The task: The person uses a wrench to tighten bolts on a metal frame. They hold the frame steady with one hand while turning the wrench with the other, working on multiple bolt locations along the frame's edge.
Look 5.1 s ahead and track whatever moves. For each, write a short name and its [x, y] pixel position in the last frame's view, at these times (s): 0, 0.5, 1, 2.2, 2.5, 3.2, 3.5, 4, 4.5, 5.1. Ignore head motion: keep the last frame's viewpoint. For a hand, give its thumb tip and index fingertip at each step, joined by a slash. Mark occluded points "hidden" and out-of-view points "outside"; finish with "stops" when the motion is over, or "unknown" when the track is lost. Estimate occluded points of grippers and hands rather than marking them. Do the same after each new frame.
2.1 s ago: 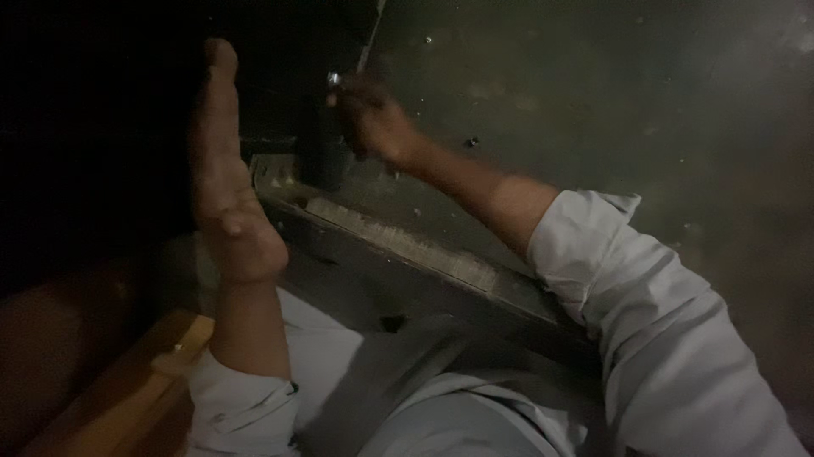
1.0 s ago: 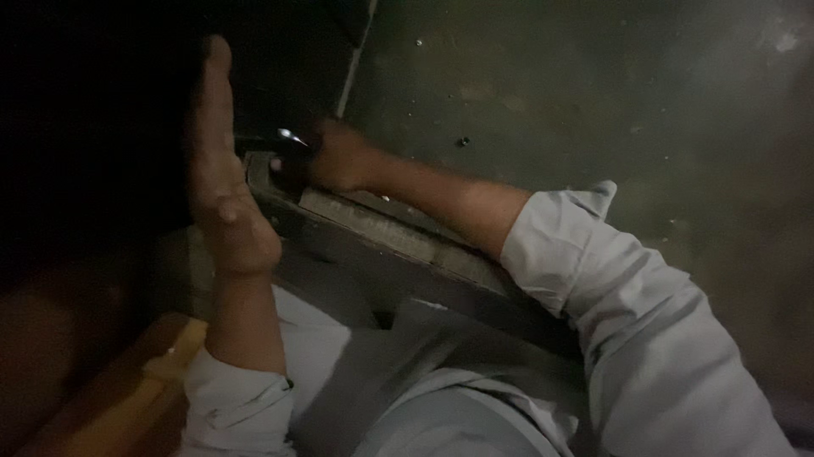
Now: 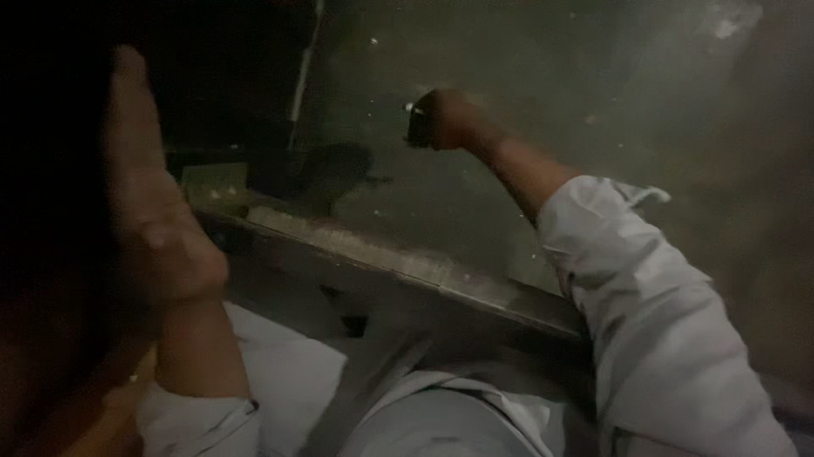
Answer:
silver metal wrench: [415, 117] [444, 128] [451, 85] [266, 123] [271, 127] [262, 118] [209, 138] [261, 93] [278, 128] [268, 115]
left hand: [179, 233]/[130, 97] [182, 218]/[136, 92] [179, 214]/[136, 94] [124, 275]/[104, 81] [122, 266]/[115, 81] [135, 271]/[117, 79] [143, 276]/[102, 87] [134, 268]/[107, 83] [135, 267]/[108, 80] [133, 273]/[102, 78]
right hand: [407, 133]/[415, 122] [449, 129]/[445, 118] [448, 108]/[439, 78] [269, 61]/[276, 104] [278, 69]/[272, 116] [262, 83]/[276, 90] [249, 159]/[239, 123] [263, 80]/[276, 81] [282, 126]/[284, 127] [267, 98]/[269, 88]

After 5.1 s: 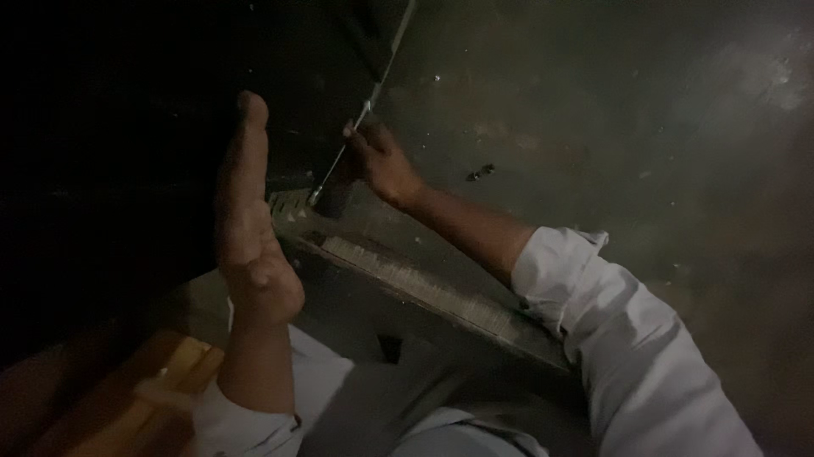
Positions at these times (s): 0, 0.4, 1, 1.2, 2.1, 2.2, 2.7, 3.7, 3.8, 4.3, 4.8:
silver metal wrench: [342, 151] [312, 167] [347, 167] [341, 175] [342, 185] [349, 188] [357, 148] [354, 166] [354, 168] [352, 170] [349, 163]
right hand: [345, 137]/[346, 127] [324, 174]/[322, 139] [349, 158]/[343, 168] [337, 185]/[344, 185] [337, 191]/[339, 195] [340, 185]/[339, 192] [362, 141]/[361, 129] [346, 160]/[351, 164] [346, 161]/[348, 169] [345, 162]/[345, 178] [336, 162]/[364, 128]

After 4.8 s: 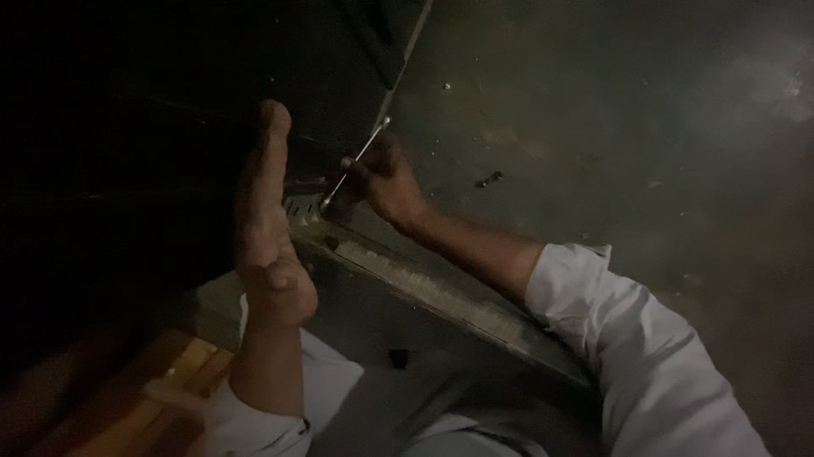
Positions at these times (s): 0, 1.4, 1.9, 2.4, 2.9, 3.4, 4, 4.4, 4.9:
silver metal wrench: [355, 163] [357, 139] [364, 152] [362, 150] [360, 162] [349, 149] [356, 168] [366, 164] [377, 163]
left hand: [278, 279]/[273, 130] [274, 272]/[269, 130] [304, 280]/[262, 241] [305, 217]/[249, 199] [299, 222]/[264, 214] [297, 220]/[261, 211] [290, 224]/[261, 210] [305, 213]/[251, 214] [303, 275]/[235, 230]
right hand: [342, 161]/[370, 127] [361, 131]/[362, 136] [367, 142]/[370, 129] [369, 143]/[368, 141] [352, 178]/[357, 154] [366, 134]/[368, 125] [360, 160]/[356, 160] [374, 147]/[373, 143] [386, 149]/[395, 134]

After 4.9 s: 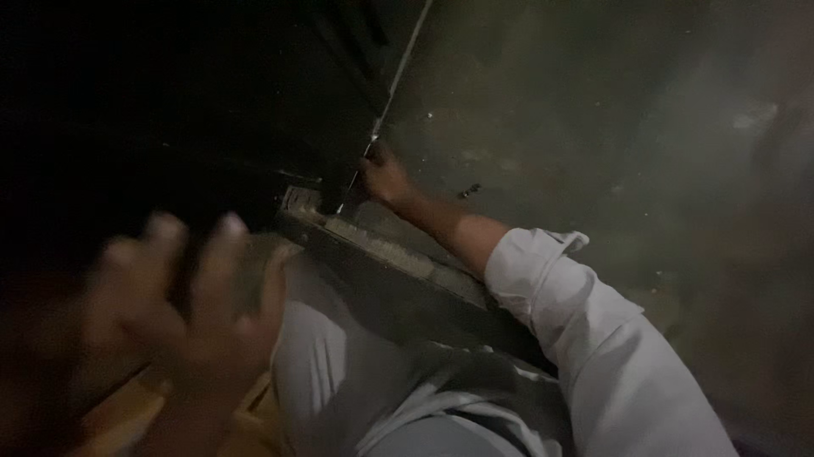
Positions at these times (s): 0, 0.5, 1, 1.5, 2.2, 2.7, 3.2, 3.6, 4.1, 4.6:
silver metal wrench: [357, 174] [352, 177] [354, 180] [352, 191] [342, 194] [353, 197] [345, 195] [354, 202] [352, 202] [327, 189]
left hand: [274, 257]/[212, 211] [173, 40]/[74, 10] [163, 8]/outside outside outside outside outside outside outside outside
right hand: [364, 161]/[374, 148] [359, 157]/[362, 152] [361, 170]/[362, 163] [365, 175]/[360, 175] [346, 193]/[348, 187] [356, 184]/[353, 188] [347, 182]/[337, 186] [348, 196]/[353, 196] [360, 190]/[343, 193] [328, 202]/[336, 154]

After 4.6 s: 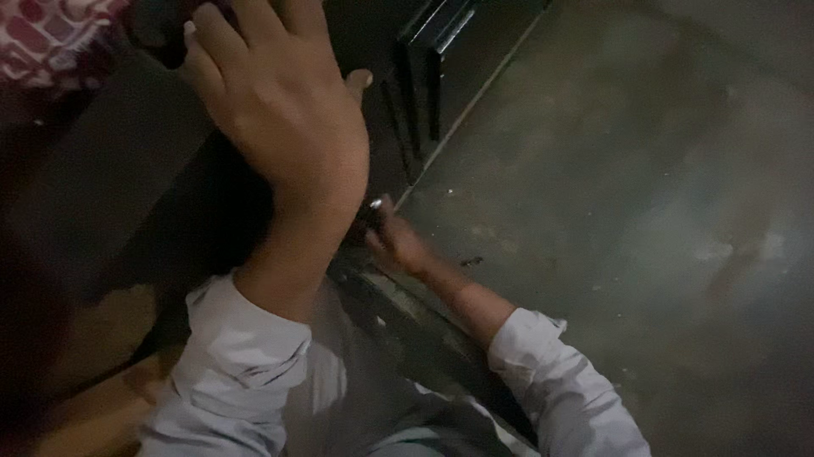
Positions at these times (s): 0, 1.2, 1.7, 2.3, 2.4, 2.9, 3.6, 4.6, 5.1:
silver metal wrench: [371, 215] [385, 224] [358, 226] [371, 213] [373, 211] [385, 200] [383, 220] [380, 221] [370, 194]
right hand: [369, 225]/[385, 187] [379, 229]/[383, 228] [365, 237]/[370, 207] [350, 267]/[335, 243] [349, 267]/[338, 246] [401, 185]/[391, 188] [400, 203]/[387, 213] [391, 213]/[385, 219] [371, 212]/[366, 202]

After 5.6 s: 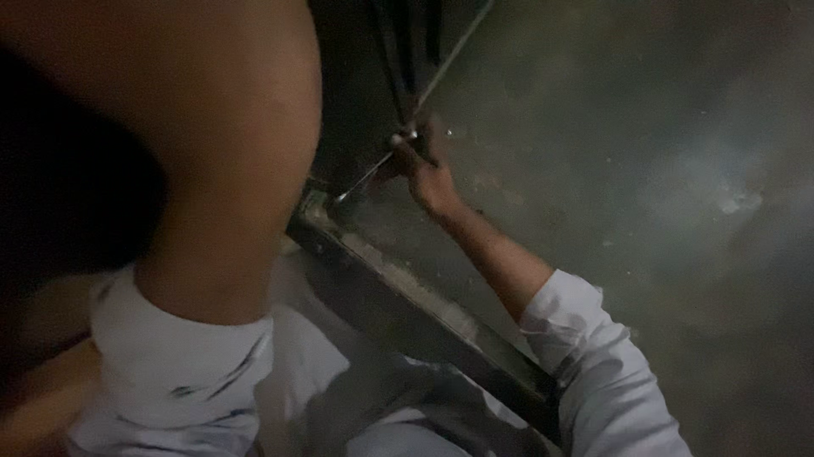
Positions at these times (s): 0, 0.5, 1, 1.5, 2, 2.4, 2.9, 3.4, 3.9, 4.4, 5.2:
silver metal wrench: [374, 169] [383, 181] [372, 199] [365, 194] [382, 193] [381, 202] [372, 203] [370, 197] [369, 189] [369, 193] [330, 212]
right hand: [402, 142]/[393, 136] [407, 163]/[397, 168] [382, 196]/[377, 192] [371, 191]/[362, 193] [406, 167]/[395, 167] [404, 186]/[396, 188] [378, 204]/[381, 203] [343, 211]/[330, 186] [395, 162]/[387, 150] [383, 189]/[385, 193] [359, 204]/[351, 185]

